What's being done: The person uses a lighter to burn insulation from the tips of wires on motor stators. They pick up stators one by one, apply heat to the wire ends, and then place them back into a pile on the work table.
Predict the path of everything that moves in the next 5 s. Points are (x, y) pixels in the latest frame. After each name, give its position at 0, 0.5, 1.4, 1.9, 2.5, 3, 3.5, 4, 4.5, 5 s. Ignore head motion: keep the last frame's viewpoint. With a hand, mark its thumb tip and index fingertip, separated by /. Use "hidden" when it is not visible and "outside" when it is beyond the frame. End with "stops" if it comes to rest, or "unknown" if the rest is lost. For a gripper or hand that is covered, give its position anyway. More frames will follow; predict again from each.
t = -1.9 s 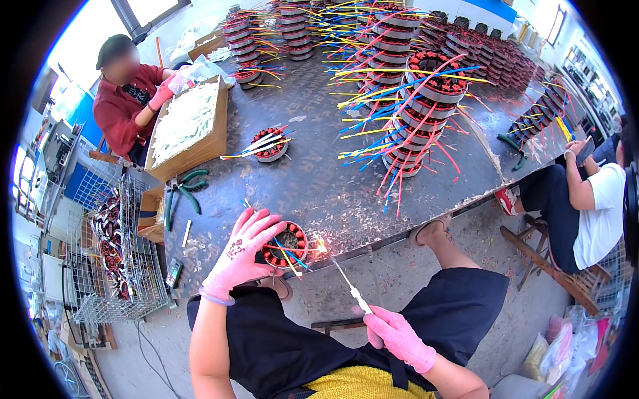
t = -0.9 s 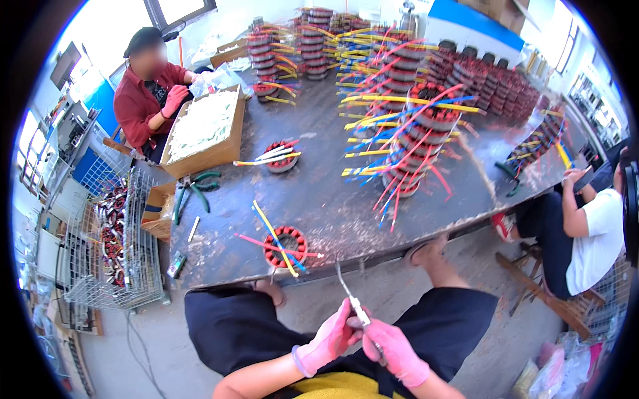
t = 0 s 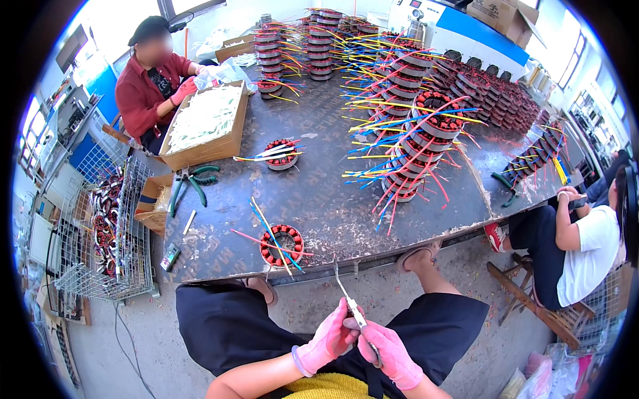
gas torch with thin metal nozzle: (355, 311) (357, 310) (348, 305) stops
left hand: (340, 299)/(360, 313) (336, 311)/(353, 324) (269, 276)/(287, 229) stops
right hand: (366, 327)/(346, 324) (365, 324)/(347, 320) (353, 323)/(342, 319) stops

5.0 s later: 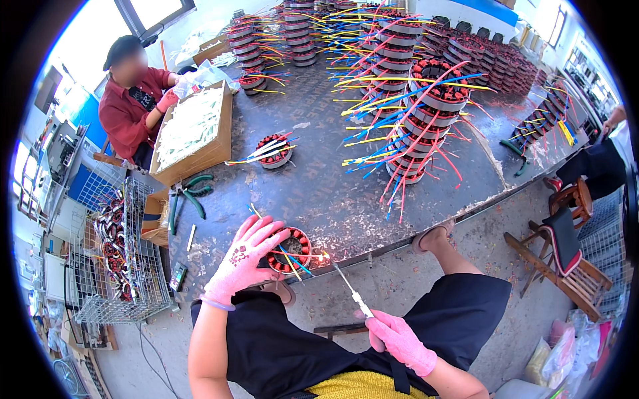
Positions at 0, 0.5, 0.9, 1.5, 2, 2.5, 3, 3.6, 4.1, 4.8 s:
gas torch with thin metal nozzle: (360, 302) (364, 302) (386, 303) (402, 300) (407, 300) (428, 296) (433, 292) (425, 290) (380, 299) (362, 305)
red-wound stator with coloured wires: (289, 251) (288, 252) (285, 255) (297, 273) (305, 284) (313, 318) (322, 324) (296, 266) (285, 253) (284, 257)
left hand: (275, 280)/(289, 231) (281, 281)/(287, 227) (292, 286)/(290, 226) (304, 330)/(310, 232) (293, 346)/(318, 243) (288, 391)/(332, 256) (303, 393)/(340, 265) (301, 304)/(301, 227) (289, 282)/(291, 228) (283, 285)/(292, 236)
right hand: (368, 322)/(355, 316) (371, 321)/(359, 315) (395, 324)/(379, 316) (409, 321)/(391, 313) (415, 321)/(396, 313) (433, 311)/(427, 333) (440, 313)/(419, 305) (429, 309)/(425, 324) (388, 319)/(374, 313) (369, 324)/(357, 317)

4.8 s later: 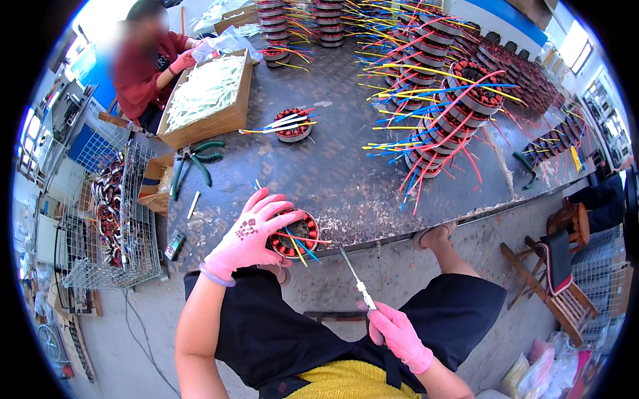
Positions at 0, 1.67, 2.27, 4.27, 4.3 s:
gas torch with thin metal nozzle: (365, 293) (360, 297) (359, 295) (472, 270) (473, 269)
red-wound stator with coloured wires: (293, 234) hidden (301, 233) (282, 110) (286, 109)
right hand: (371, 313)/(358, 305) (368, 315)/(353, 309) (367, 315)/(352, 307) (473, 290)/(465, 312) (473, 289)/(466, 312)

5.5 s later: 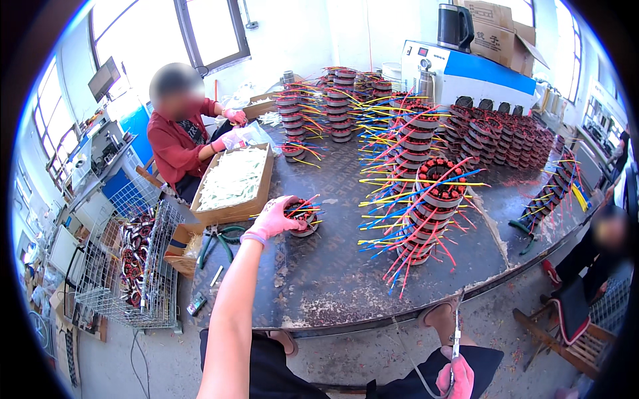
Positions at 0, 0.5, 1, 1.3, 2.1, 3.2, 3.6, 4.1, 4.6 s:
gas torch with thin metal nozzle: (456, 340) (455, 341) (453, 341) (454, 340) (441, 354) (355, 367) stops
red-wound stator with coloured wires: (441, 181) (441, 181) (441, 181) (441, 181) (347, 267) (292, 299) (297, 299) stops
left hand: (303, 227)/(298, 202) (306, 230)/(294, 207) (305, 229)/(297, 207) (303, 201)/(296, 184) (348, 303)/(354, 229) (298, 322)/(295, 277) (301, 322)/(298, 276) stops

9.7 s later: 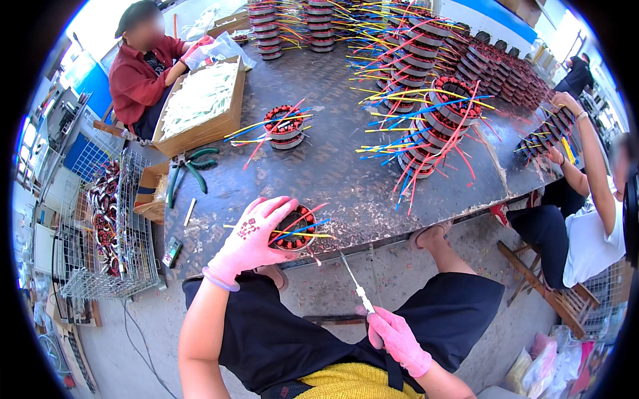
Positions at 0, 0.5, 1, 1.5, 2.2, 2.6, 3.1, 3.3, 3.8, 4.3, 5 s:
left hand: (293, 257)/(295, 201) (295, 258)/(299, 205) (296, 258)/(299, 206) (298, 258)/(299, 207) (294, 260)/(297, 207) (295, 259)/(298, 206) (296, 258)/(298, 207) (296, 258)/(298, 206) (294, 259)/(297, 206) (295, 259)/(297, 207) (309, 277)/(305, 240)

